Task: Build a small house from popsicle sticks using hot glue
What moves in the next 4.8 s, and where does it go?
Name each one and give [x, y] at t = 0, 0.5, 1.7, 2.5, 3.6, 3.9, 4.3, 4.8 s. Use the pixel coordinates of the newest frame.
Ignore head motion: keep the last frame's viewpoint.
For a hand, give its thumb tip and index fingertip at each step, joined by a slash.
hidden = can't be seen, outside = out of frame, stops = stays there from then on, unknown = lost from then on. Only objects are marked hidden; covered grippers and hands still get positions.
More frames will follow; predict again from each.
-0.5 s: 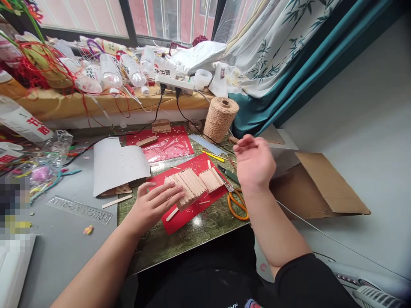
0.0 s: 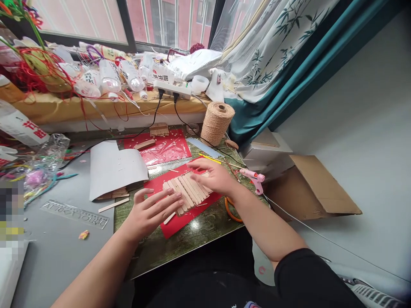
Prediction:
popsicle stick house frame: [186, 192] [186, 195] [181, 188] [166, 184] [165, 176] [168, 177] [166, 173] [159, 170]
left hand: [168, 206]/[181, 203] [166, 206]/[181, 203] [165, 199]/[175, 193] [152, 182]/[151, 175] [155, 183]/[163, 182] [159, 184]/[166, 181] [159, 183]/[165, 179] [153, 181]/[160, 176]
right hand: [190, 175]/[187, 168] [185, 171]/[186, 174] [207, 165]/[209, 170] [208, 190]/[207, 182] [182, 186]/[180, 173] [184, 183]/[184, 175] [196, 171]/[195, 173] [203, 182]/[204, 168]

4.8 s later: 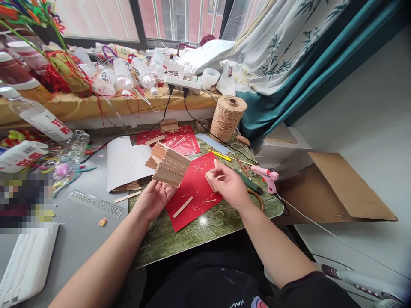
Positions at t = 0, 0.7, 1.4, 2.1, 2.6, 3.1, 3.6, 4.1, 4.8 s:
popsicle stick house frame: [168, 164] [169, 162] [169, 164] [160, 160] [163, 161] [169, 165] [178, 172] [181, 185] [175, 177]
left hand: [163, 174]/[170, 170] [164, 175]/[171, 171] [165, 176]/[169, 174] [156, 173]/[161, 168] [158, 173]/[165, 169] [163, 176]/[160, 171] [170, 184]/[157, 172] [170, 192]/[167, 182] [171, 191]/[172, 184]
right hand: [211, 177]/[213, 163] [183, 188]/[184, 187] [182, 188]/[184, 192] [213, 183]/[213, 198] [233, 189]/[234, 204] [226, 197]/[224, 194] [221, 207]/[218, 205] [220, 210]/[217, 209] [224, 208]/[221, 210]

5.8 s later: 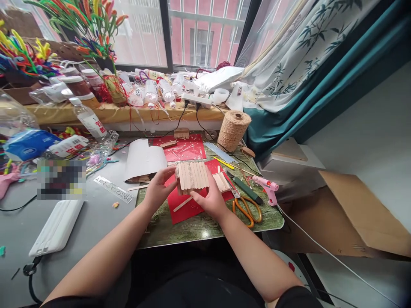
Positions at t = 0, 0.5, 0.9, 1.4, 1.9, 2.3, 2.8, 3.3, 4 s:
right hand: [190, 192]/[204, 164] [191, 184]/[204, 165] [190, 184]/[204, 164] [186, 189]/[202, 165] [188, 187]/[201, 165] [189, 188]/[202, 166] [193, 185]/[195, 175] [196, 182]/[195, 183] [267, 168]/[258, 173]

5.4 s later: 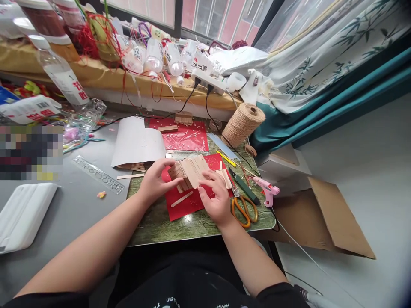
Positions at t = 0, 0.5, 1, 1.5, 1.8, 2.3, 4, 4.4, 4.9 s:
popsicle stick house frame: [191, 172] [197, 174] [198, 174] [194, 174] [199, 184] [199, 170] [210, 176] [208, 171] [208, 167]
left hand: [180, 178]/[176, 166] [183, 181]/[181, 166] [184, 180]/[179, 167] [181, 179]/[176, 166] [184, 188]/[185, 171] [181, 182]/[186, 170] [192, 175]/[188, 164] [192, 163]/[187, 167] [193, 161]/[188, 169]
right hand: [202, 188]/[199, 182] [207, 187]/[204, 186] [207, 185]/[203, 186] [236, 173]/[229, 171] [200, 188]/[209, 165] [199, 185]/[214, 165] [200, 199]/[222, 172] [208, 195]/[224, 171] [212, 183]/[226, 166]

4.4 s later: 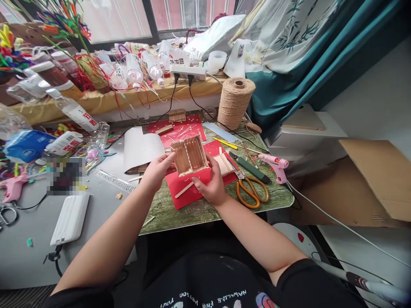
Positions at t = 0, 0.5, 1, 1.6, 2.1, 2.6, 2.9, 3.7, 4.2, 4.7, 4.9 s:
popsicle stick house frame: [190, 157] [193, 154] [188, 142] [176, 140] [170, 145] [172, 152] [176, 158] [182, 166] stops
left hand: [176, 153]/[177, 159] [180, 152]/[180, 160] [174, 145]/[174, 153] [162, 146]/[166, 155] [157, 151]/[164, 158] [161, 159]/[168, 164] [166, 163]/[168, 169] [181, 204]/[183, 201] [187, 211]/[189, 214] [185, 214]/[188, 207] [195, 229]/[208, 226]
right hand: [193, 179]/[207, 153] [200, 168]/[210, 149] [171, 207]/[170, 204] [155, 216]/[154, 216] [201, 174]/[195, 176] [192, 236]/[185, 226] [190, 241]/[187, 233] [186, 245]/[188, 240] [187, 246]/[188, 240] [192, 249]/[191, 243] [193, 254]/[195, 249]

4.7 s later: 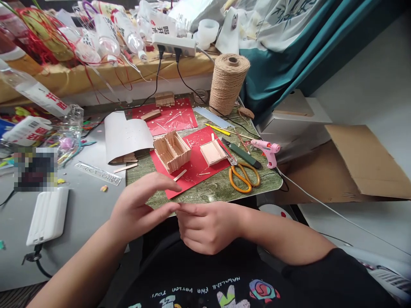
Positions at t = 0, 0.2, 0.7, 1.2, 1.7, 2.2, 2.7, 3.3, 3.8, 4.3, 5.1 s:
popsicle stick house frame: [172, 151] [172, 151] [172, 151] [164, 152] [162, 146] [165, 162] [166, 162] [179, 147] [181, 148] [181, 151] [174, 151]
small square popsicle stick panel: [213, 152] [213, 152] [213, 152] [213, 152] [213, 152] [213, 152] [213, 152] [213, 152] [211, 150] [211, 146] [176, 138]
left hand: [177, 203]/[180, 195] [189, 217]/[203, 213] [161, 191]/[157, 198] [135, 151]/[137, 155] [158, 172]/[132, 147] [169, 177]/[139, 151] [169, 177]/[129, 148] [157, 167]/[138, 138] [175, 169]/[157, 134] [176, 169]/[167, 140] [174, 168]/[162, 139]
right hand: [186, 237]/[185, 231] [187, 241]/[189, 236] [187, 223]/[184, 219] [183, 160]/[174, 151] [178, 151]/[180, 147] [174, 158]/[181, 158] [173, 161]/[180, 161] [185, 155]/[180, 156] [219, 155]/[219, 146] [223, 155]/[222, 154] [184, 146]/[180, 143]

